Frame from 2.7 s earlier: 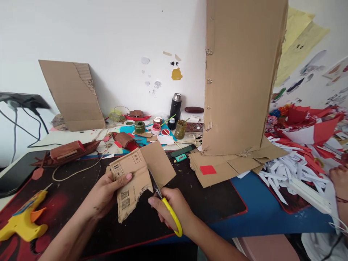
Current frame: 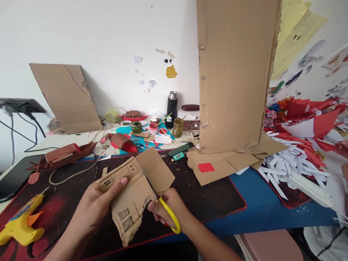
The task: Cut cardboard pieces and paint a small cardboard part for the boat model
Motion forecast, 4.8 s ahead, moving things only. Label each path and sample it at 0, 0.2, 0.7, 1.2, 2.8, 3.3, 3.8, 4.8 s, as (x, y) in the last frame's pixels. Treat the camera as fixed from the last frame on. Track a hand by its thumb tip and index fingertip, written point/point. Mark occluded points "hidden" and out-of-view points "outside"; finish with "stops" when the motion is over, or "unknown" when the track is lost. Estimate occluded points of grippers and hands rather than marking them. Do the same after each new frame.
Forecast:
scissors with yellow and red handles: (162, 202) (161, 201) (160, 202) (154, 204) (171, 186) (165, 187) (159, 197) (150, 196)
torn cardboard scrap with printed markings: (130, 197) (130, 195) (129, 192) (108, 177) (113, 159) hidden hidden (104, 154)
small plain rectangular cardboard piece: (156, 170) (157, 169) (157, 170) (139, 149) (140, 140) hidden hidden (140, 141)
left hand: (130, 183)/(131, 173) (131, 179)/(132, 170) (134, 173)/(131, 166) (112, 158)/(108, 153) (126, 163)/(124, 153) unknown
right hand: (145, 205)/(154, 210) (140, 205)/(151, 204) (142, 200)/(149, 207) (143, 207)/(143, 213) (167, 178)/(156, 184) (152, 188)/(149, 189) (149, 201)/(144, 195) (130, 201)/(135, 195)

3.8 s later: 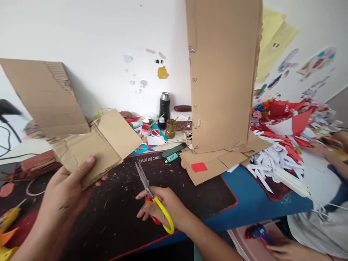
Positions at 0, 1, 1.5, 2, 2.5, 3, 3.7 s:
scissors with yellow and red handles: (153, 200) (143, 200) (145, 199) (148, 198) (150, 199) (148, 199) (150, 201)
torn cardboard scrap with printed markings: hidden (92, 159) (91, 163) (99, 162) (102, 170) (102, 168) (109, 170)
small plain rectangular cardboard piece: hidden (132, 143) (130, 145) (134, 146) (139, 151) (138, 150) (138, 154)
right hand: (142, 205)/(137, 199) (121, 208)/(128, 200) (126, 203)/(131, 202) (130, 199)/(141, 206) (132, 202)/(139, 208) (128, 201)/(138, 208) (130, 201)/(142, 210)

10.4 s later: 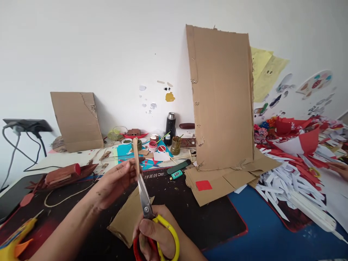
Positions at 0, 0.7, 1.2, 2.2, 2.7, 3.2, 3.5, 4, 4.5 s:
scissors with yellow and red handles: (150, 217) (154, 216) (159, 210) (165, 201) (174, 196) (173, 193) (172, 191) stops
torn cardboard scrap with printed markings: (127, 219) (127, 219) (127, 219) (127, 219) (127, 219) (127, 219) (127, 219) (127, 219) (148, 214)
small plain rectangular cardboard piece: (136, 158) (120, 162) (127, 174) (127, 179) (124, 183) (121, 189) (114, 188) (119, 208) (124, 213)
left hand: (134, 162)/(142, 163) (124, 161)/(123, 156) (128, 174)/(128, 166) (132, 180)/(129, 175) (127, 181)/(126, 175) (122, 187)/(122, 182) (116, 187)/(117, 182) (122, 205)/(125, 199) (124, 211)/(128, 208)
right hand: (140, 217)/(133, 235) (152, 222)/(134, 223) (146, 205)/(147, 208) (151, 195)/(155, 202) (163, 201)/(170, 201) (169, 199)/(174, 190) (172, 196)/(179, 190) (142, 205)/(151, 194) (145, 203)/(151, 205)

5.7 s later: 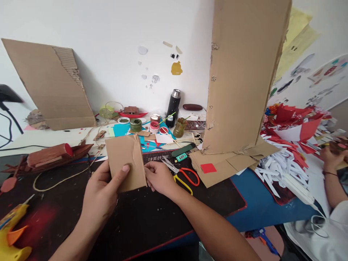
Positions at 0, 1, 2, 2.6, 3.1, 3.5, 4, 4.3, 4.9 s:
small plain rectangular cardboard piece: (126, 162) (145, 144) (135, 140) (137, 141) (138, 141) (140, 142) (143, 144) (150, 152) (142, 143)
left hand: (129, 164)/(126, 155) (148, 144)/(144, 142) (136, 138)/(133, 136) (139, 139)/(136, 138) (141, 140)/(137, 141) (144, 144)/(139, 146) (146, 150)/(142, 155) (154, 156)/(148, 158) (146, 145)/(142, 149)
right hand: (138, 169)/(138, 176) (161, 159)/(161, 165) (154, 146)/(154, 153) (155, 149)/(152, 154) (157, 152)/(154, 154) (160, 149)/(158, 153) stops

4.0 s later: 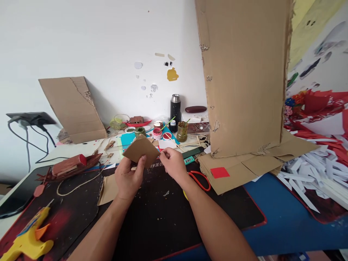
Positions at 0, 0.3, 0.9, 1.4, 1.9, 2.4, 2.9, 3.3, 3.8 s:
small plain rectangular cardboard piece: (141, 151) (149, 158) (141, 150) (152, 157) (136, 149) (141, 151) (144, 151) (148, 154) (144, 153)
left hand: (143, 157)/(140, 162) (151, 162)/(147, 165) (143, 152)/(141, 156) (153, 162)/(146, 164) (138, 149)/(134, 151) (143, 150)/(140, 150) (145, 151)/(144, 152) (139, 150)/(136, 153) (134, 149)/(137, 149)
right hand: (161, 154)/(160, 159) (161, 155)/(161, 159) (161, 155)/(159, 157) (165, 151)/(165, 155) (166, 150)/(168, 156) (163, 151)/(162, 152) (157, 151)/(158, 155) (159, 149)/(161, 155) (158, 149)/(162, 156)

